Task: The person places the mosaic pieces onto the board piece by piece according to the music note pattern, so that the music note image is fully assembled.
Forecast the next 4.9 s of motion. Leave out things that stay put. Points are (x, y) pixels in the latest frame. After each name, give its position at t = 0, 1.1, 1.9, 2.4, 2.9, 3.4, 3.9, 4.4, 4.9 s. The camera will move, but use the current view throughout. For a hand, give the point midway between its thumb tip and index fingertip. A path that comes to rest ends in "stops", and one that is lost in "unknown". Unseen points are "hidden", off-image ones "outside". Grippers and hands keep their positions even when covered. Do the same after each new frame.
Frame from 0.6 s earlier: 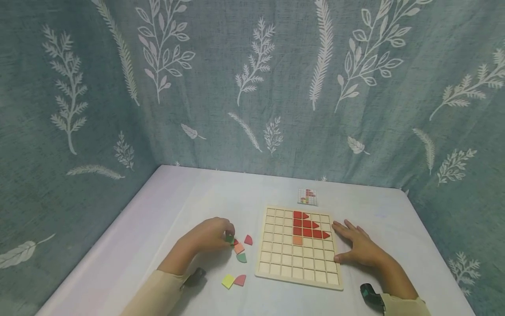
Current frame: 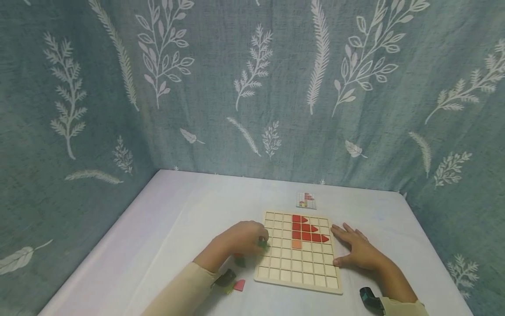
green square tile: (264, 246) (294, 250) (298, 254) stops
left hand: (258, 245) (288, 253) (289, 255) (284, 254) (271, 249) (247, 241) (228, 244) (215, 243) (210, 244)

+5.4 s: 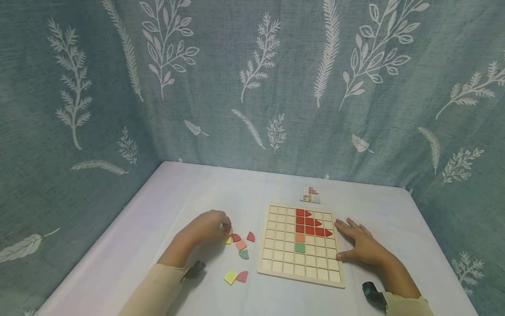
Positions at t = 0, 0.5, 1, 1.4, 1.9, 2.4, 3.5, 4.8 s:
orange square tile: (228, 229) (250, 235) (272, 242) (288, 249) (300, 256) stops
left hand: (223, 232) (242, 238) (267, 243) (281, 252) (293, 259) (295, 260) (277, 245) (245, 240)

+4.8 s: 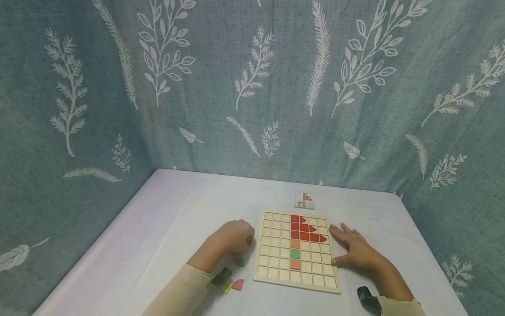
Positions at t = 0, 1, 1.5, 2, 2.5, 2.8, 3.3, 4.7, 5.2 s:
red quarter-circle tile: (249, 241) (282, 256) (297, 276) stops
left hand: (241, 246) (276, 259) (293, 277) (291, 275) (293, 266) (292, 267) (293, 271) (231, 237) (227, 245)

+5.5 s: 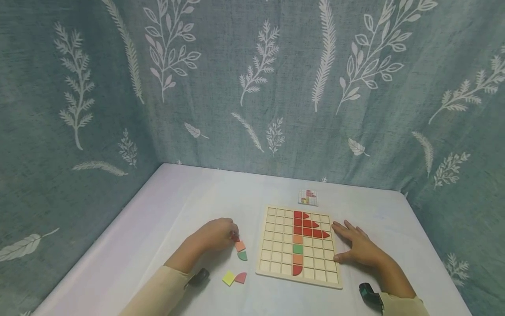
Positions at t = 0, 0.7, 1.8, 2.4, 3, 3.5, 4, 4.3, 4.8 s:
red quarter-circle tile: (235, 238) (250, 231) (284, 245) (288, 247) stops
left hand: (230, 239) (244, 233) (278, 247) (282, 249) (281, 249) (274, 244) (244, 234) (228, 234) (223, 241)

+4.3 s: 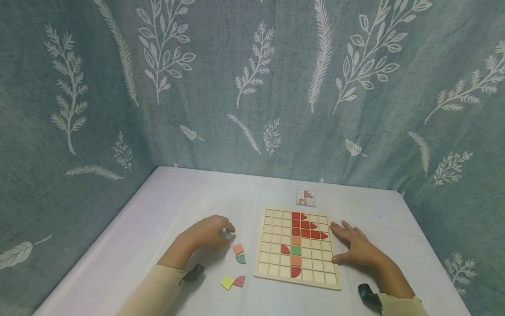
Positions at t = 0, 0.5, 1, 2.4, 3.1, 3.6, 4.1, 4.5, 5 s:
yellow square tile: (224, 244) (224, 244) (232, 241) (279, 252) (287, 258) stops
left hand: (225, 237) (220, 244) (226, 241) (269, 254) (280, 259) (280, 258) (277, 256) (269, 256) (250, 252)

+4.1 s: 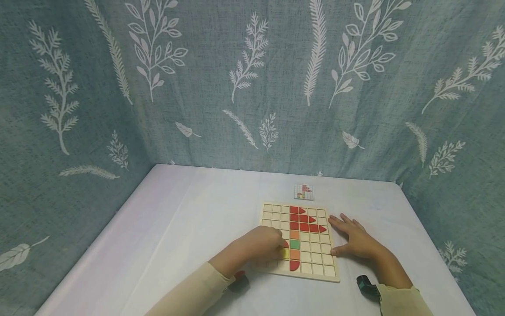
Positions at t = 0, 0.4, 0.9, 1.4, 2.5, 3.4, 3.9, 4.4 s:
yellow square tile: (227, 278) (227, 278) (227, 278) (227, 278) (229, 272) (246, 255) (257, 254) (264, 251)
left hand: (275, 251) (268, 251) (249, 247) (233, 259) (221, 270) (238, 255) (248, 255) (258, 251)

